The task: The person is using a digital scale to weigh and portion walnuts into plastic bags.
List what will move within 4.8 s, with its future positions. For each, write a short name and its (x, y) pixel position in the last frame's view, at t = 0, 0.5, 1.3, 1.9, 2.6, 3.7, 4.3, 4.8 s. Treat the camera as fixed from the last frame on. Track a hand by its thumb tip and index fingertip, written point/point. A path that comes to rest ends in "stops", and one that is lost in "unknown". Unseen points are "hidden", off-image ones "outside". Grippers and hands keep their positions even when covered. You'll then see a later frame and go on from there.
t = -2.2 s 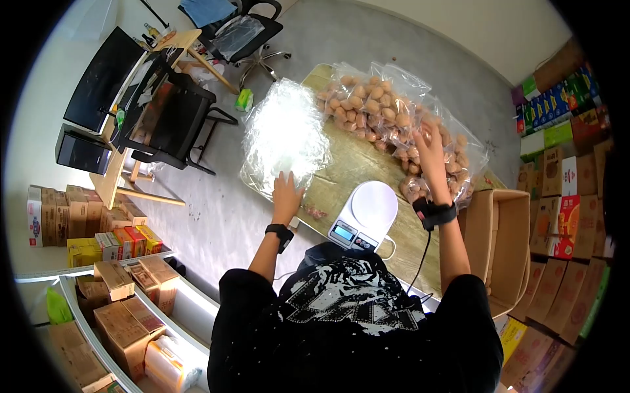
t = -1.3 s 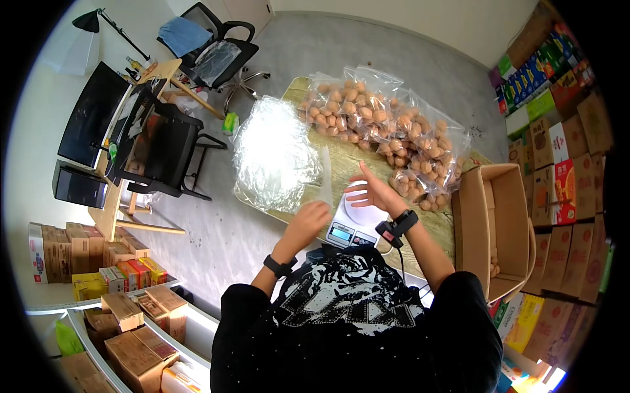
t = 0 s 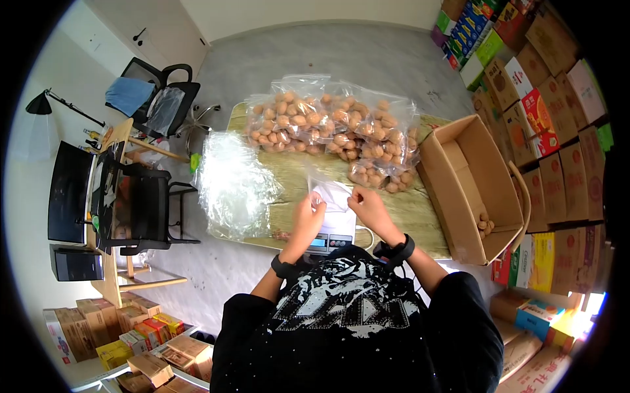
clear zip plastic bag: (328, 192) (337, 175) (432, 187) (412, 210) (410, 211) (403, 213) (407, 215) (411, 216)
handful of walnuts: (484, 225) (484, 225) (484, 225) (483, 225) (473, 238) hidden hidden hidden
left hand: (323, 203)/(322, 202) (345, 197)/(336, 178) (421, 192)/(423, 181) (399, 218)/(398, 208) (398, 217)/(397, 210) (391, 218)/(390, 215) (395, 221)/(394, 220) (400, 221)/(399, 218)
right hand: (348, 201)/(357, 203) (354, 187)/(359, 191) (476, 195)/(469, 190) (479, 213)/(479, 206) (466, 237)/(470, 240) (454, 249)/(450, 254) (449, 228)/(441, 243) (445, 239)/(435, 244)

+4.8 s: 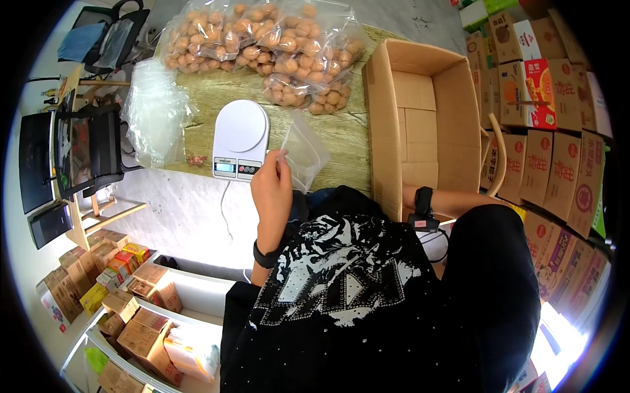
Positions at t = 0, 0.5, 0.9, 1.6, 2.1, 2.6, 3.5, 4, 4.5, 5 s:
clear zip plastic bag: (303, 152) (301, 154) (304, 149) (396, 139) (416, 138) (421, 146) (456, 170) (465, 165) (431, 170) (307, 139)
handful of walnuts: hidden hidden (410, 181) (423, 159) (423, 163) (433, 170) hidden hidden (420, 159) (290, 135)
few loose walnuts: hidden hidden hidden hidden hidden hidden hidden hidden (421, 186) (428, 173)
left hand: (284, 158)/(285, 154) (281, 160)/(283, 155) (287, 155)/(283, 144) (389, 134)/(381, 134) (419, 143)/(413, 132) (429, 149)/(425, 138) (461, 160)/(449, 166) (467, 159)/(456, 168) (409, 149)/(410, 141) (277, 137)/(286, 128)
right hand: (374, 184)/(364, 186) (367, 189)/(363, 193) (396, 157)/(394, 172) (437, 116)/(420, 134) (434, 132)/(415, 144) (437, 138)/(420, 151) (477, 153)/(451, 158) (496, 148)/(487, 139) (423, 177)/(423, 178) (424, 169)/(427, 164)

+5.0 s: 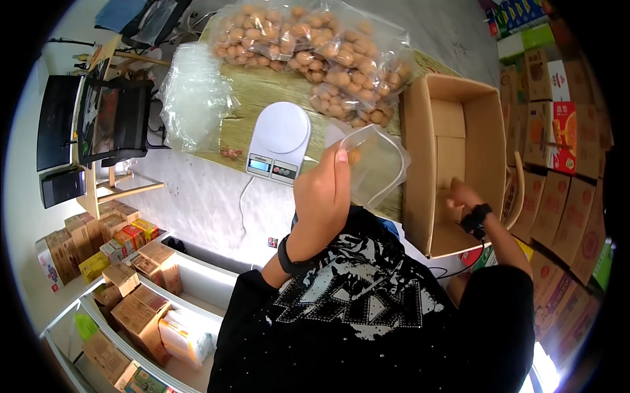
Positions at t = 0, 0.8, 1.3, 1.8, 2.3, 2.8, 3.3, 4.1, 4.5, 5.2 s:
clear zip plastic bag: (368, 162) (253, 166) (281, 123) (280, 110) (281, 110) (281, 110) (281, 110) (273, 101) (219, 137) (218, 149)
handful of walnuts: (352, 155) (293, 141) (275, 137) (275, 127) (273, 127) (273, 127) (273, 127) (240, 144) (205, 164) (209, 166)
left hand: (341, 155)/(348, 147) (251, 152)/(265, 142) (255, 126)/(260, 113) (269, 128)/(263, 114) (241, 127)/(239, 114) (206, 143)/(205, 135) (255, 96)/(258, 88) (234, 89)/(242, 87) (164, 106)/(183, 110) (171, 128)/(178, 121)
right hand: (449, 198)/(452, 194) (306, 139)/(305, 111) (289, 119)/(286, 121) (290, 111)/(296, 110) (324, 133)/(329, 127) (357, 168)/(361, 164) (303, 112)/(313, 108) (307, 95)/(304, 95) (269, 120)/(271, 114) (232, 142)/(245, 136)

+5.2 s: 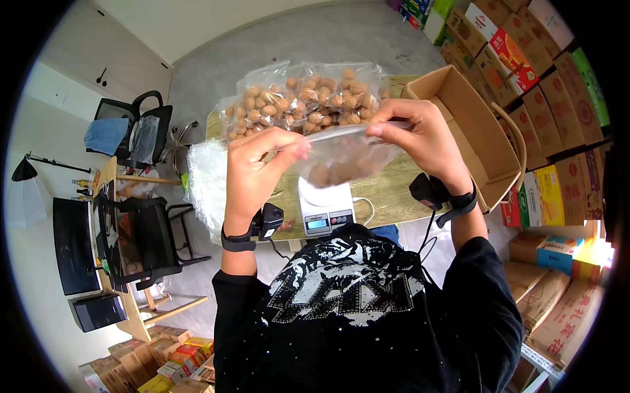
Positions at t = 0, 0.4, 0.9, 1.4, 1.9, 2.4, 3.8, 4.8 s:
clear zip plastic bag: (341, 157) (340, 154) (349, 149) (345, 125) (326, 145) (316, 160) (350, 168) (300, 184)
handful of walnuts: (340, 171) (336, 174) (353, 168) (359, 131) (324, 159) (316, 169) (351, 173) (290, 203)
left hand: (303, 145)/(303, 141) (295, 142)/(298, 138) (297, 130)/(296, 124) (300, 122)/(298, 117) (293, 129)/(291, 125) (294, 136)/(290, 131) (310, 171)/(306, 163) (254, 145)/(271, 160)
right hand: (369, 129)/(370, 129) (384, 121)/(384, 118) (379, 113)/(379, 106) (377, 106)/(379, 101) (359, 116)/(362, 102) (318, 129)/(321, 122) (384, 147)/(385, 146) (313, 189)/(306, 190)

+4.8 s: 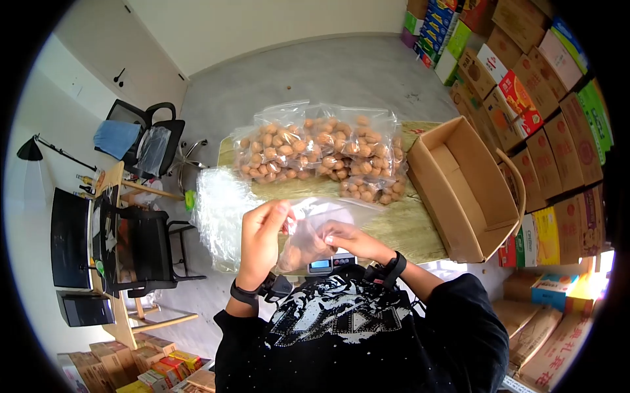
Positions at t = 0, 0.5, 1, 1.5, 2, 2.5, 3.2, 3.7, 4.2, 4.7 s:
clear zip plastic bag: (315, 234) (336, 122) (327, 128) (328, 127) (328, 127) hidden hidden hidden hidden hidden
handful of walnuts: (303, 251) (333, 142) (325, 138) (327, 139) (327, 139) hidden hidden hidden hidden hidden
bunch of bagged walnuts: (300, 136) (300, 136) (300, 136) (300, 136) (305, 137) (295, 142) (284, 139) (331, 115) (475, 153) (455, 174)
left hand: (281, 201)/(294, 215) (224, 241)/(239, 245) (228, 256)/(241, 258) (254, 219)/(264, 225) (258, 116)/(241, 123) (282, 119)/(269, 123) (267, 116)/(269, 118) (316, 83)/(321, 85) (486, 130)/(483, 130) (472, 162)/(470, 157)
right hand: (326, 238)/(318, 238) (347, 120)/(340, 123) (338, 120)/(347, 108) (377, 108)/(385, 102) (339, 99)/(361, 101) (286, 120)/(301, 133) (283, 116)/(285, 109) (348, 86)/(341, 71) (495, 146)/(491, 136) (462, 171)/(465, 172)

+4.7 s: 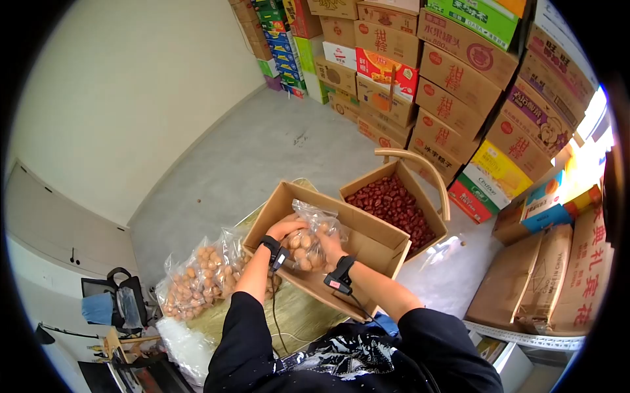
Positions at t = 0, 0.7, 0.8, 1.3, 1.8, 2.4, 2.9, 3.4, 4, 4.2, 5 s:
bunch of bagged walnuts: (310, 239) (294, 245) stops
bunch of bagged walnuts: (205, 265) (205, 265) (205, 265) (205, 265) (207, 278) (199, 286) (188, 298) (178, 301) (205, 282) (231, 268) (344, 264)
left hand: (310, 223)/(313, 213) (213, 292)/(216, 285) (198, 307)/(202, 302) (155, 308)/(158, 307) (164, 296)/(163, 296) (161, 292)/(167, 294) (158, 303)/(162, 303) (147, 307)/(153, 303) (172, 280)/(184, 274) (196, 262)/(210, 258) (338, 247)/(337, 244)
right hand: (317, 230)/(326, 223) (272, 220)/(283, 211) (223, 240)/(237, 225) (185, 259)/(199, 240) (179, 268)/(192, 250) (167, 278)/(179, 262) (155, 298)/(159, 288) (150, 304)/(153, 293) (181, 287)/(187, 270) (211, 273)/(219, 255) (362, 251)/(366, 240)

